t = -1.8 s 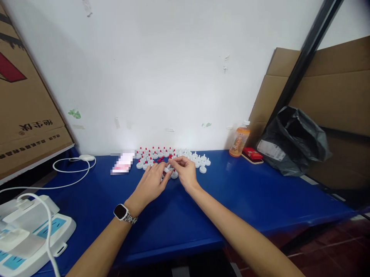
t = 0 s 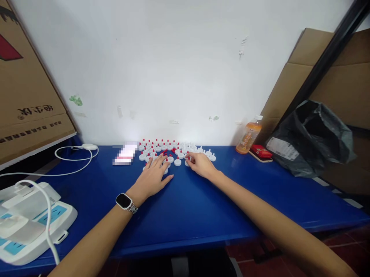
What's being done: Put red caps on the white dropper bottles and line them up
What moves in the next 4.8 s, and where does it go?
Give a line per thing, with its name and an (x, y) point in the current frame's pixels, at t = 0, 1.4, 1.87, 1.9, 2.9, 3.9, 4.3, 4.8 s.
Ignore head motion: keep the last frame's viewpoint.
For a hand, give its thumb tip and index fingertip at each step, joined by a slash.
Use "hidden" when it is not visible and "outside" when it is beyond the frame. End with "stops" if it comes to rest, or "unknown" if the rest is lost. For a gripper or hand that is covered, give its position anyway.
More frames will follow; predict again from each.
white dropper top: (188, 158) (180, 165) (165, 166) (166, 166) (172, 168) (180, 162) (181, 168) (182, 168)
left hand: (172, 175)/(171, 164) (182, 171)/(184, 164) (165, 168)/(167, 165) (165, 169)/(167, 165) (173, 173)/(174, 172) (174, 165)/(174, 157) (171, 153)/(169, 155) (175, 163)/(172, 164)
right hand: (187, 161)/(184, 160) (187, 165)/(184, 161) (170, 151)/(170, 151) (169, 152)/(169, 151) (173, 162)/(175, 163) (182, 157)/(186, 158) (183, 165)/(182, 165) (183, 150)/(182, 152)

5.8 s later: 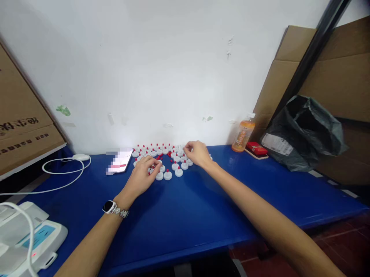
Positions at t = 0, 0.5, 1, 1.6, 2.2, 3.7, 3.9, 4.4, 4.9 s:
white dropper top: hidden (198, 154) (171, 154) (152, 164) (162, 168) (172, 160) (175, 166) stops
white dropper top: hidden hidden hidden hidden hidden hidden hidden (191, 157) (154, 164)
left hand: (161, 164)/(160, 168) (184, 158)/(182, 163) (174, 160)/(174, 151) (156, 166)/(156, 164) (166, 172)/(166, 168) (159, 169)/(160, 161) (164, 167)/(166, 156) (191, 164)/(191, 154) (161, 166)/(158, 162)
right hand: (184, 148)/(184, 150) (197, 155)/(196, 153) (175, 147)/(173, 151) (166, 164)/(163, 165) (166, 162)/(166, 164) (168, 162)/(168, 161) (188, 153)/(186, 153) (194, 155)/(192, 155) (174, 151)/(173, 153)

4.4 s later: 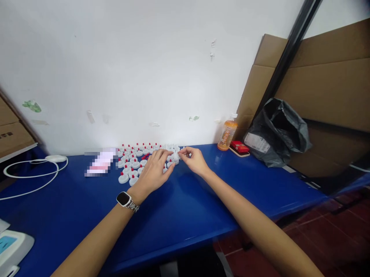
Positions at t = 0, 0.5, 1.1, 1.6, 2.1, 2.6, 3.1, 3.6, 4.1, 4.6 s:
white dropper top: (176, 157) (137, 165) (135, 169) (136, 168) (136, 168) (135, 168) (142, 168) (144, 170) (144, 170) (158, 167)
small red cap: hidden hidden hidden hidden hidden (145, 155) (148, 159) (145, 163) (145, 164) hidden
left hand: (174, 164)/(175, 154) (144, 166)/(142, 163) (142, 171)/(140, 168) (143, 170)/(141, 168) (141, 170)/(140, 167) (141, 169)/(139, 167) (146, 171)/(147, 168) (148, 174)/(148, 169) (148, 174)/(149, 166) (149, 175)/(151, 166)
right hand: (179, 155)/(177, 155) (159, 152)/(158, 154) (147, 159)/(148, 159) (149, 161)/(152, 161) (149, 159)/(149, 156) (146, 157)/(146, 157) (148, 160)/(148, 161) (144, 163)/(145, 162) (145, 161)/(150, 168) (161, 166)/(162, 164)

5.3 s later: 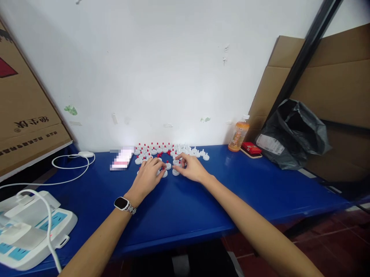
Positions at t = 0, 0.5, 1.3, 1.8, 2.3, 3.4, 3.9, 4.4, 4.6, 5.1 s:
white dropper top: hidden (187, 150) (151, 157) (158, 162) (160, 163) (165, 163) stops
left hand: (166, 169)/(166, 169) (178, 160)/(177, 162) (157, 158)/(157, 154) (163, 163)/(163, 159) (165, 164)/(165, 161) (169, 166)/(168, 165) (167, 165)/(166, 153) (169, 165)/(166, 150) (168, 165)/(161, 146) (156, 159)/(157, 156)
right hand: (176, 166)/(176, 162) (188, 150)/(187, 150) (166, 147)/(167, 149) (171, 150)/(172, 148) (169, 152)/(170, 151) (168, 154)/(169, 156) (168, 153)/(169, 162) (164, 157)/(169, 158) (164, 155)/(167, 153) (165, 158)/(164, 160)

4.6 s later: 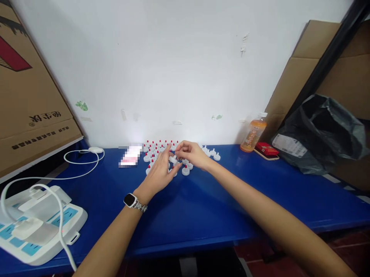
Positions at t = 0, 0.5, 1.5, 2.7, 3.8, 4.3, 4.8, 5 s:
white dropper top: hidden hidden (192, 146) (164, 150) (171, 155) (177, 159) stops
left hand: (179, 164)/(172, 143) (166, 157)/(167, 153) (179, 154)/(180, 152) (170, 152)/(166, 153) (177, 157)/(174, 159) (181, 162)/(178, 162) (182, 161)/(180, 162) (182, 161)/(181, 162)
right hand: (176, 153)/(178, 151) (174, 156)/(173, 158) (193, 144)/(193, 145) (184, 144)/(183, 146) (179, 147)/(180, 147) (183, 149)/(182, 152) (182, 153)/(177, 154) (181, 153)/(178, 156)

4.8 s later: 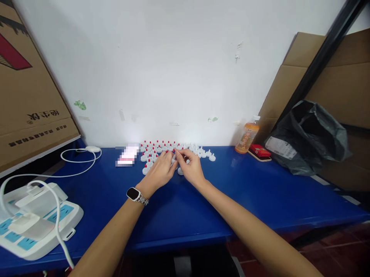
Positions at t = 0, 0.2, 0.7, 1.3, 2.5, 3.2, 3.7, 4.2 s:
white dropper top: (173, 158) (174, 159) (178, 169) hidden hidden hidden hidden hidden
white dropper top: hidden hidden hidden (189, 150) (163, 156) (172, 160) stops
small red cap: (175, 152) (175, 152) (179, 162) hidden hidden hidden hidden hidden
small red cap: hidden hidden hidden hidden (173, 158) (174, 154) (176, 153) (176, 152)
left hand: (177, 161)/(176, 162) (177, 161)/(177, 162) (176, 163)/(173, 153) (179, 155)/(177, 159) (169, 156)/(168, 154) (176, 163)/(178, 156) (179, 163)/(179, 154) (178, 161)/(177, 145)
right hand: (177, 153)/(173, 154) (177, 153)/(174, 156) (180, 164)/(179, 165) (189, 149)/(187, 149) (174, 160)/(174, 160) (175, 154)/(175, 155) (177, 153)/(179, 154) (178, 151)/(180, 157)

